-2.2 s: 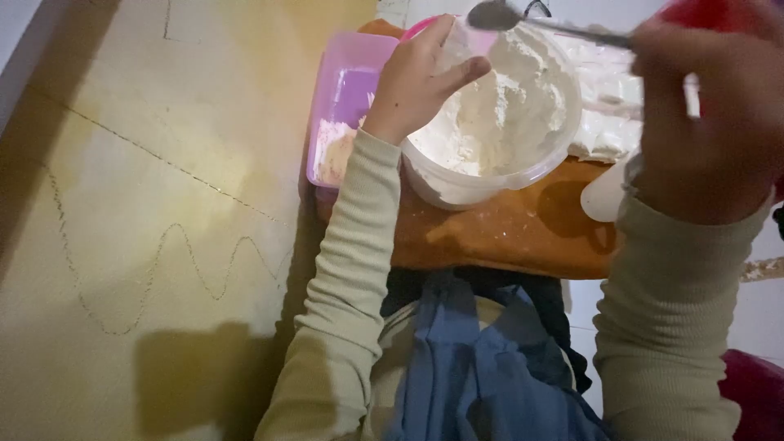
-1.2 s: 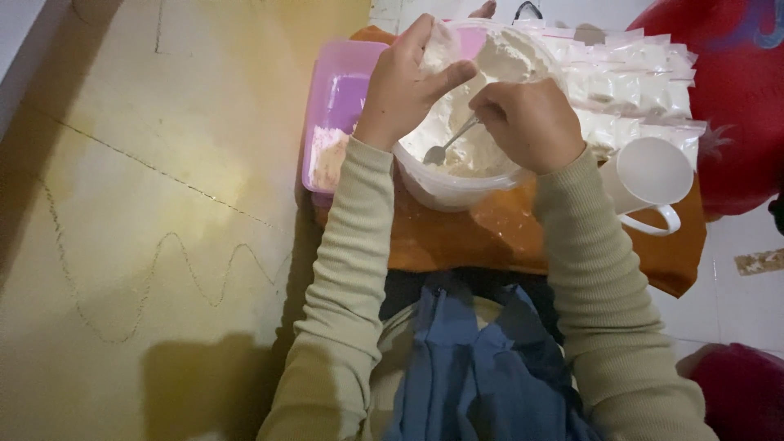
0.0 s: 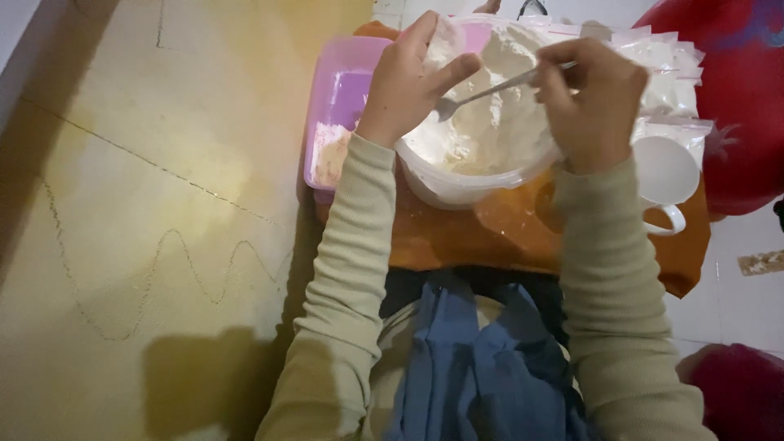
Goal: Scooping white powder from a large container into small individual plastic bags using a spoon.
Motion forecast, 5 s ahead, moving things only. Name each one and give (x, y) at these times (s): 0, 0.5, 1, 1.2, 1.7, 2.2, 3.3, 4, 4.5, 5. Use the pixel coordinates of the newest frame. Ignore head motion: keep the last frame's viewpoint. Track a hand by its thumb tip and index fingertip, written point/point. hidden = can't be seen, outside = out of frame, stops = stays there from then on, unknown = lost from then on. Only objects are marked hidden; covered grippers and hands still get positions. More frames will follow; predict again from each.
long metal spoon: (505, 85) (517, 92) (473, 132) (481, 119) (562, 67) (583, 14) (525, 79) (467, 129) stops
left hand: (483, 63)/(441, 56) (482, 65)/(436, 59) (487, 68)/(439, 58) (486, 66)/(440, 56) (485, 69)/(442, 56) (487, 80)/(452, 62) (481, 66)/(438, 66) (488, 67)/(457, 46) (485, 67)/(460, 31) (483, 67)/(459, 32)
right hand: (546, 64)/(541, 56) (557, 74)/(558, 59) (501, 110)/(495, 96) (515, 94)/(511, 80) (622, 44)/(616, 34) outside (562, 64)/(560, 45) (488, 115)/(482, 106) stops

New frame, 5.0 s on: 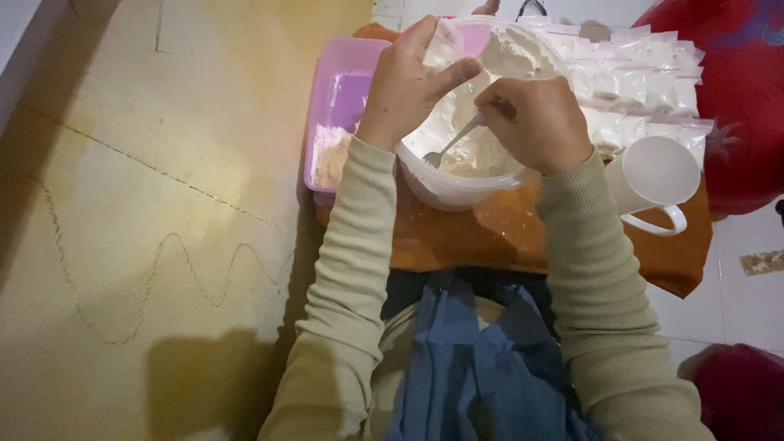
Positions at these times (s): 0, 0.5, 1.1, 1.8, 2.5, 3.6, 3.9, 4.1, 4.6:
long metal spoon: (466, 130) (466, 129) (466, 130) (466, 129) (467, 130) (526, 82) (581, 74) (611, 50) (561, 42)
small clear plastic bag: (442, 48) (442, 48) (445, 50) (443, 50) (444, 51) (446, 48) (447, 49) (454, 63) (461, 69)
left hand: (483, 67)/(460, 31) (483, 67)/(458, 39) (485, 69)/(455, 42) (483, 70)/(457, 43) (484, 70)/(454, 50) (484, 67)/(456, 46) (487, 70)/(458, 35) (493, 88)/(456, 59) (493, 93)/(456, 74)
right hand: (489, 114)/(483, 101) (488, 113)/(483, 99) (490, 109)/(485, 98) (490, 111)/(485, 99) (490, 110)/(487, 98) (574, 60)/(569, 47) (645, 52)/(644, 42) (698, 23)/(702, 17) (631, 9)/(633, 2)

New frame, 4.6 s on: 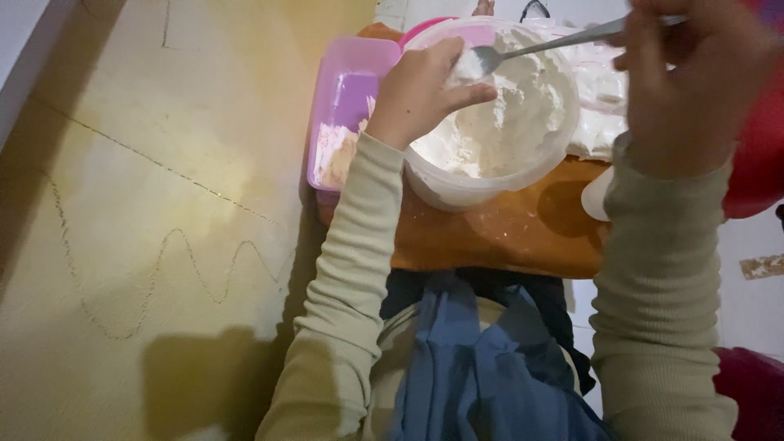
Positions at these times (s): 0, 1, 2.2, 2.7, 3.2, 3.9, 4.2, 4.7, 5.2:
long metal spoon: (566, 40) (507, 98) (469, 127) (469, 126) (470, 126) (469, 126) (470, 127) (479, 110) (571, 74)
small clear plastic bag: (464, 67) (460, 60) (456, 52) stops
left hand: (496, 91)/(459, 72) (499, 83)/(458, 64) (496, 73)/(453, 64) (496, 73)/(459, 57) (496, 75)/(451, 64) (497, 75)/(459, 61) (495, 74)/(457, 62) (495, 78)/(459, 57) (493, 75)/(460, 53)
right hand: (636, 7)/(639, 1) (529, 85)/(522, 71) (493, 109)/(484, 97) (493, 110)/(485, 97) (493, 109)/(485, 98) (492, 108)/(488, 97) (493, 109)/(487, 100) (506, 89)/(503, 81) (628, 51)/(623, 43)

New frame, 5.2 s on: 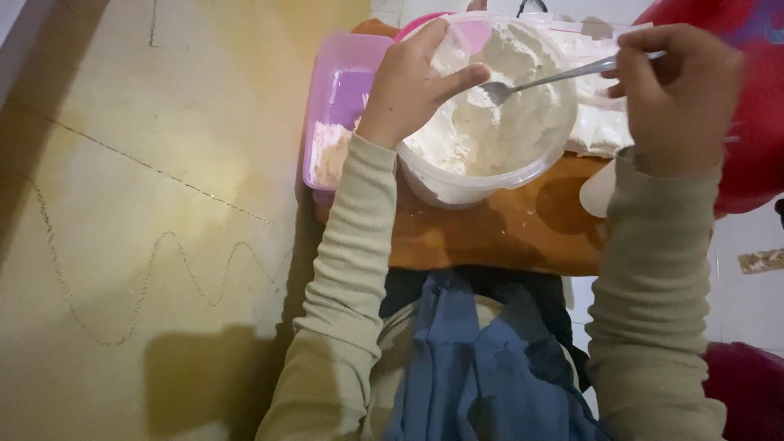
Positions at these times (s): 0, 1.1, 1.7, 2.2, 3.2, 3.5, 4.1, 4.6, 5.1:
long metal spoon: (568, 74) (513, 57) (604, 33) (480, 105) (468, 130) (466, 130) (468, 129) (469, 121) (553, 77)
left hand: (490, 75)/(457, 53) (493, 93)/(458, 63) (490, 75)/(466, 59) stops
right hand: (625, 50)/(620, 42) (524, 30)/(545, 40) (673, 9)/(679, 13) (491, 90)/(490, 87) (490, 114)/(481, 107) (487, 112)/(481, 102) (491, 112)/(484, 103) (493, 103)/(489, 94) (600, 54)/(603, 45)

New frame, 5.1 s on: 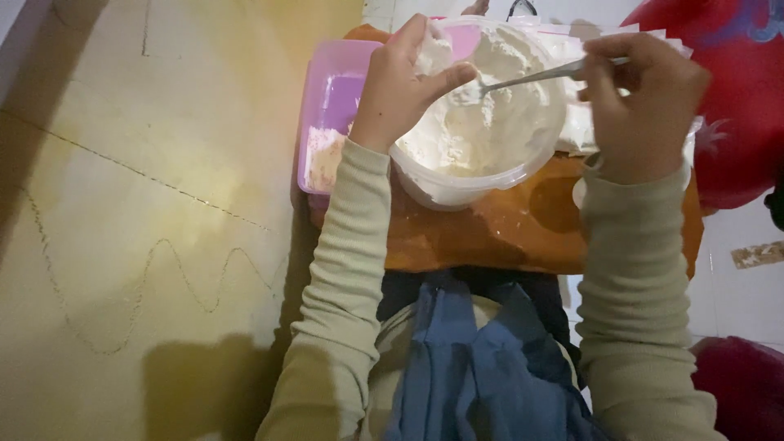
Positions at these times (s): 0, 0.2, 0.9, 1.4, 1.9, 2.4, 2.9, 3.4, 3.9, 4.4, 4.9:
long metal spoon: (541, 76) (562, 85) (566, 99) (568, 97) (586, 79) (562, 29) (504, 61) (556, 54) (464, 113) (459, 132) (456, 130)
small clear plastic bag: (434, 50) (435, 50) (437, 52) (436, 53) (439, 58) (445, 64) (435, 59) (434, 46) stops
left hand: (479, 75)/(442, 45) (479, 74)/(443, 42) (480, 75)/(447, 45) (479, 78)/(445, 50) (482, 78)/(438, 70) (484, 87)/(452, 58) (485, 83)/(441, 57) (464, 60)/(444, 41) (482, 77)/(439, 48) stops
right hand: (587, 52)/(590, 43) (612, 67)/(615, 59) (614, 85)/(620, 82) (622, 80)/(628, 75) (656, 69)/(658, 53) outside (545, 52)/(549, 59) (611, 43)/(614, 28) (482, 101)/(480, 94) (480, 118)/(473, 110) (482, 107)/(478, 101)

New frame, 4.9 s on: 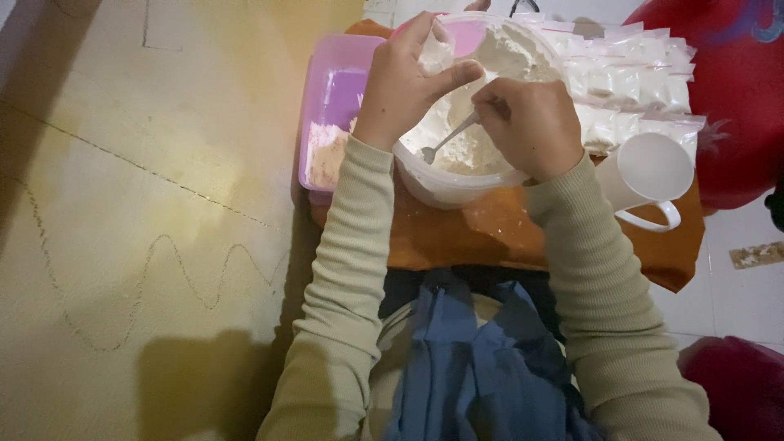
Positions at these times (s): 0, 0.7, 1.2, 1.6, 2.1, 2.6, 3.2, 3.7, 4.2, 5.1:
long metal spoon: (459, 129) (462, 127) (507, 89) (586, 89) (589, 29) (511, 47) (560, 24) (545, 31) (487, 84) (459, 127)
small clear plastic bag: (436, 48) (436, 48) (437, 39) (438, 48) (451, 67) (446, 53) (444, 50) (436, 41) (426, 31) (432, 46)
left hand: (486, 76)/(444, 45) (485, 75)/(446, 38) (483, 65)/(440, 25) (478, 66)/(444, 50) (485, 94)/(448, 41) (488, 86)/(444, 50) (490, 79)/(443, 49) (474, 64)/(436, 8) (453, 40)/outside (479, 67)/(445, 32)
right hand: (486, 106)/(482, 100) (486, 107)/(483, 98) (553, 70)/(550, 61) (648, 73)/(650, 66) outside/(689, 7) (552, 21)/(558, 19) (625, 7)/(638, 33) (600, 16)/(615, 31) (515, 72)/(510, 63) (486, 102)/(481, 93)

